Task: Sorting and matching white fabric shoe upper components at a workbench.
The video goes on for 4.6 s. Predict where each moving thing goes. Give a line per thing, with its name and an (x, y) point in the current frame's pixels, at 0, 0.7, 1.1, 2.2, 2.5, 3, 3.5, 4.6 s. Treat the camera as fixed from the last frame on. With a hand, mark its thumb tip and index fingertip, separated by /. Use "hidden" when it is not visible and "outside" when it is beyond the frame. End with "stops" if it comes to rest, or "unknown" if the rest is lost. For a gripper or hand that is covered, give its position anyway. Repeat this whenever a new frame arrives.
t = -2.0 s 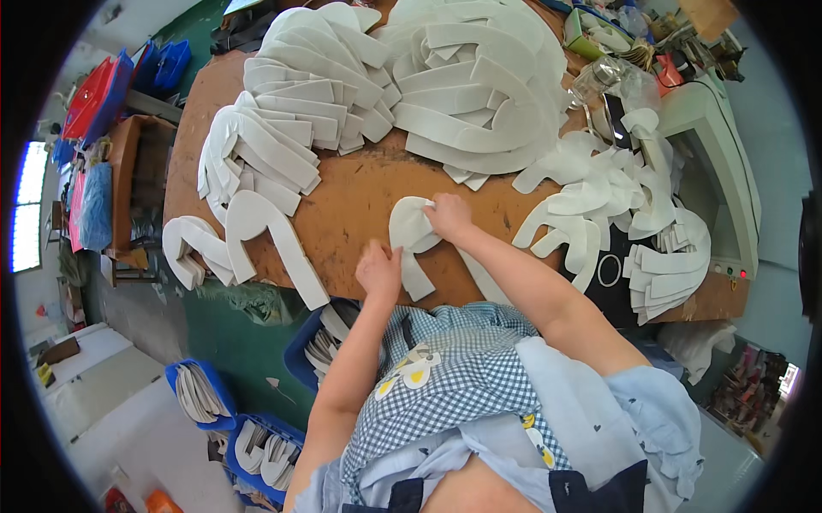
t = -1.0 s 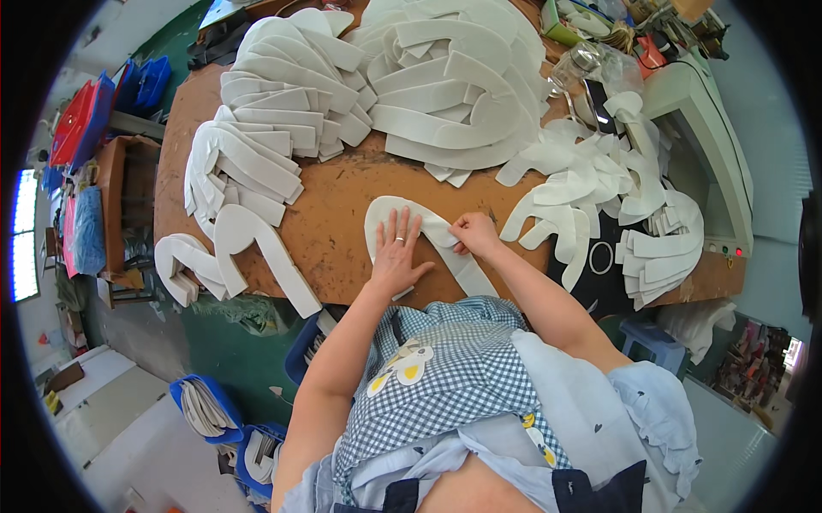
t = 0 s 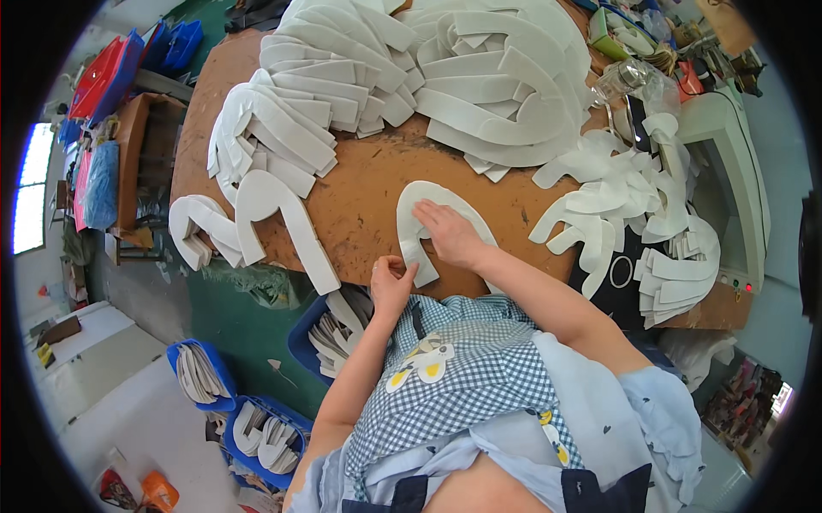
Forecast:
large white U-shaped fabric piece: (424, 199) (427, 196) (434, 197) (430, 206) (432, 207) (439, 233) (415, 237) (274, 103)
small white U-shaped fabric piece: (419, 199) (419, 197) (420, 197) (429, 206) (434, 207) (442, 233) (381, 219) hidden
large white U-shaped fabric piece: hidden hidden hidden hidden hidden (433, 214) (438, 209) (456, 202)
left hand: (413, 265)/(398, 264) (412, 261)/(413, 275) (422, 254)/(399, 227) (417, 233)/(405, 206) (418, 233)/(415, 210) (429, 258)/(428, 255) (338, 195)/(348, 189) (260, 128)/(255, 120)
right hand: (435, 232)/(422, 213) (435, 238)/(408, 222) (414, 236)/(400, 213) (456, 231)/(462, 206) (462, 231)/(463, 209) (458, 212)/(456, 213) (461, 242)/(455, 213) (462, 240)/(474, 207)

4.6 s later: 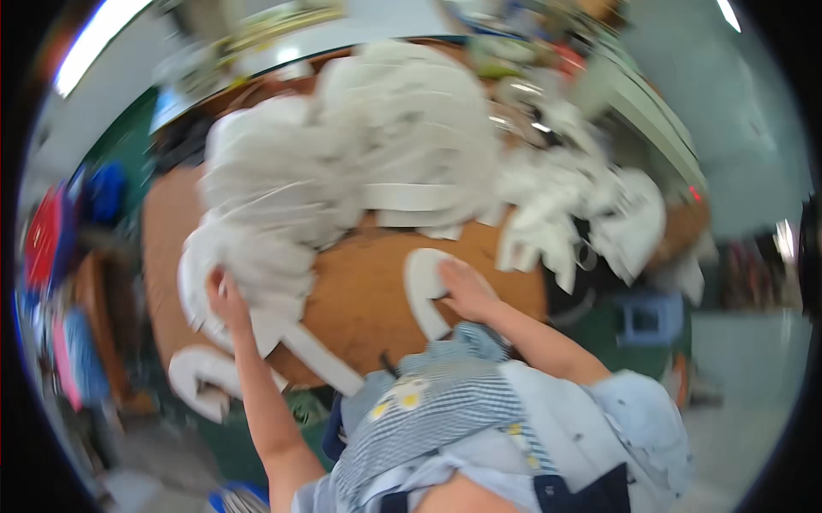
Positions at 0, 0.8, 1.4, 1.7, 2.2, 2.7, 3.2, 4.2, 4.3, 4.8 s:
thin stack of small white U-shaped pieces: hidden (500, 235) (438, 272) (414, 270) (412, 269) (412, 271) (414, 262) (418, 263) (417, 263) (412, 269)
left hand: (228, 275)/(219, 269) (416, 323)/(401, 291) (433, 296)/(427, 295) (404, 292)/(401, 298) (405, 289)/(399, 299) (410, 308)/(409, 317) (433, 292)/(419, 264) (455, 302)/(446, 264) (453, 302)/(444, 264) (444, 300)/(433, 268)
right hand: (445, 299)/(442, 267) (514, 241)/(515, 238) (459, 270)/(457, 263) (427, 257)/(432, 254) (426, 256)/(432, 254) (423, 254)/(431, 254) (425, 255)/(431, 252) (467, 272)/(471, 275) (466, 273)/(471, 276) (458, 275)/(461, 268)

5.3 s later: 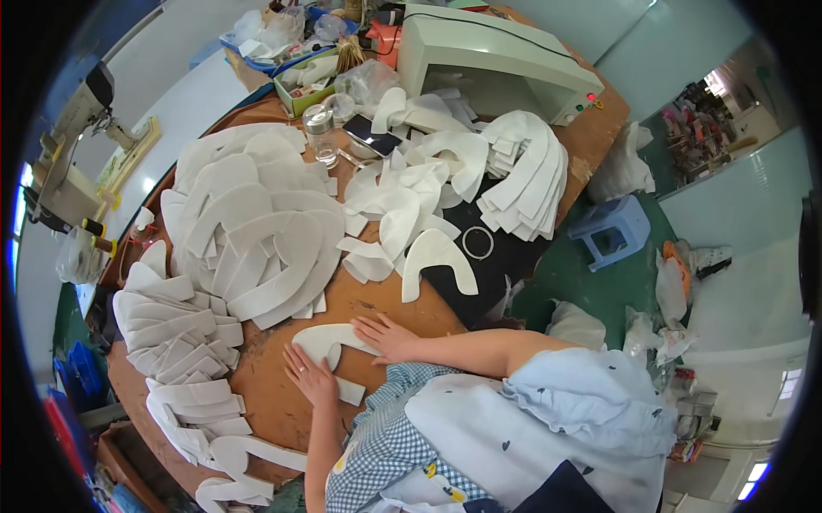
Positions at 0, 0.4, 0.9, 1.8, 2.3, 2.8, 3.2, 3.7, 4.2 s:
large white U-shaped fabric piece: (320, 341) (316, 346) (285, 366) (307, 343) (296, 373) (259, 400) (150, 406) stops
thin stack of small white U-shaped pieces: (320, 341) (318, 344) (295, 351) (248, 373) (251, 389) (251, 389) (251, 389) (274, 378) (324, 359)
left hand: (321, 359)/(294, 345) (339, 374)/(302, 368) (362, 356)/(338, 342) (232, 418)/(235, 413) (305, 382)/(285, 375) (258, 396)/(250, 389) (153, 426)/(137, 430) (280, 387)/(275, 385) (328, 383)/(332, 386)
right hand: (375, 363)/(355, 330) (371, 340)/(366, 330) (354, 346)/(345, 334) (372, 321)/(366, 315) (353, 339)/(349, 329) (365, 338)/(367, 338) (358, 346)/(349, 336) (340, 361)/(328, 337) (331, 340)/(334, 336)

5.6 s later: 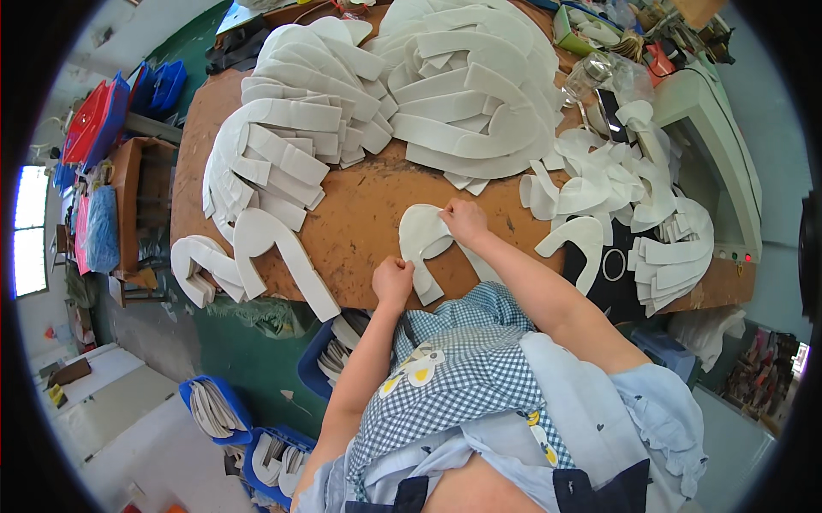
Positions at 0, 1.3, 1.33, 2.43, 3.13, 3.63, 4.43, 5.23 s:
thin stack of small white U-shaped pieces: (423, 227) (436, 219) (437, 219) (416, 200) (300, 202) (341, 203) stops
large white U-shaped fabric piece: (423, 227) (435, 219) (436, 218) (420, 204) (437, 218) (423, 248) (418, 229) (244, 124)
large white U-shaped fabric piece: hidden hidden hidden hidden hidden hidden (423, 241) (430, 204)
left hand: (406, 265)/(403, 267) (433, 236)/(421, 207) (429, 236)/(415, 207) (446, 250)/(439, 224) (256, 223)/(258, 220) (413, 247)/(430, 226) (396, 247)/(402, 237) (291, 149)/(283, 148)
right hand: (438, 214)/(447, 214) (464, 278)/(466, 240) (471, 282)/(474, 244) (453, 239)/(446, 231) (491, 243)/(488, 238) (476, 260)/(463, 254) (454, 231)/(448, 238) (482, 235)/(473, 221)

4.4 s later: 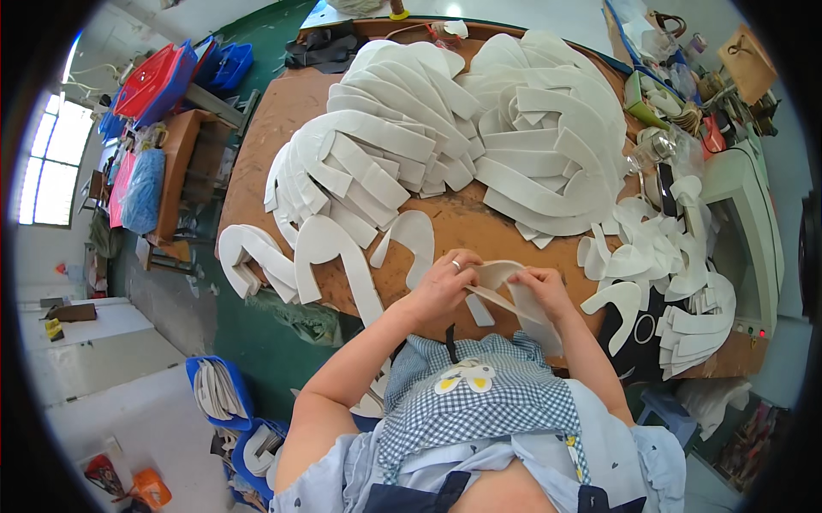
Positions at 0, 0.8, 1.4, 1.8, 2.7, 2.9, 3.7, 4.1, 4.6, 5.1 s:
thin stack of small white U-shaped pieces: (412, 231) (412, 231) (454, 249) (489, 264) (484, 258) (485, 258) (482, 258) (480, 258) (482, 249) (486, 252)
large white U-shaped fabric piece: (495, 273) (334, 129) stops
large white U-shaped fabric piece: (495, 285) (502, 249) (499, 264) (497, 268) (497, 268) (497, 268) (497, 268) (497, 268) (495, 256) (504, 258)
left hand: (469, 285)/(478, 278) (378, 167)/(369, 164) (434, 257)/(432, 256) (469, 273)/(471, 276) (464, 265)/(458, 270) (464, 264)/(458, 270) (464, 283)/(457, 287) (459, 299)/(458, 308) (492, 293)/(489, 260) (500, 303)/(505, 263)
right hand: (518, 278)/(511, 283) (537, 284)/(532, 270) (500, 316)/(506, 287) (507, 271)/(505, 272) (498, 253)/(506, 256) (498, 253)/(505, 256) (495, 250)/(505, 254) (495, 249)/(505, 253) (499, 253)/(506, 252) (528, 288)/(529, 293)

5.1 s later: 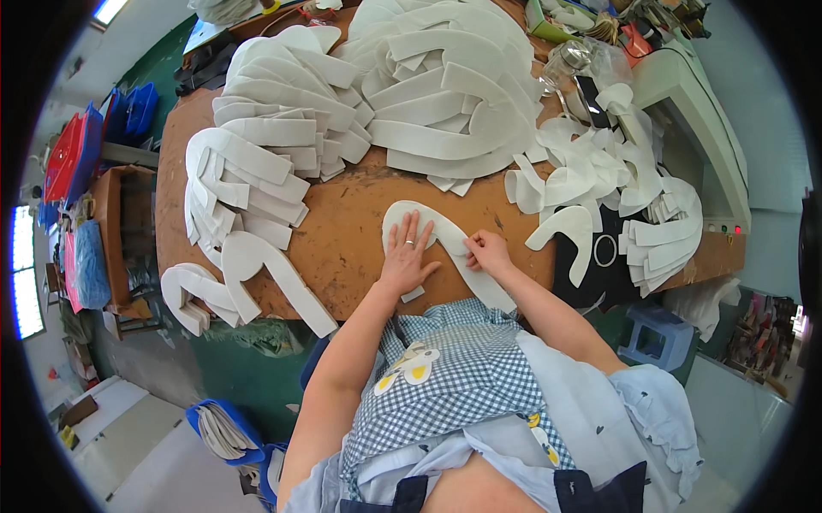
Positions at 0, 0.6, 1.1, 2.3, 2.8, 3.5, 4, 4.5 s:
large white U-shaped fabric piece: (414, 219) (410, 217) (416, 230) (230, 158) stops
stack of large white U-shaped pieces: (245, 254) (245, 254) (245, 254) (254, 252) (266, 241) (391, 255) stops
stack of small white U-shaped pieces: (572, 222) (572, 222) (572, 222) (575, 224) (563, 220) (462, 209) (431, 234) (448, 250)
left hand: (439, 264)/(431, 222) (431, 249)/(425, 216) (422, 287)/(404, 253) (233, 238)/(208, 239) (250, 267)/(239, 252) (457, 237)/(445, 222) (422, 238)/(424, 241) (438, 247)/(438, 250)
right hand: (465, 240)/(468, 245) (448, 240)/(453, 221) (456, 288)/(458, 247) (575, 246)/(598, 238) (563, 244)/(584, 240) (500, 237)/(490, 214) (443, 262)/(442, 237) (454, 254)/(455, 252)

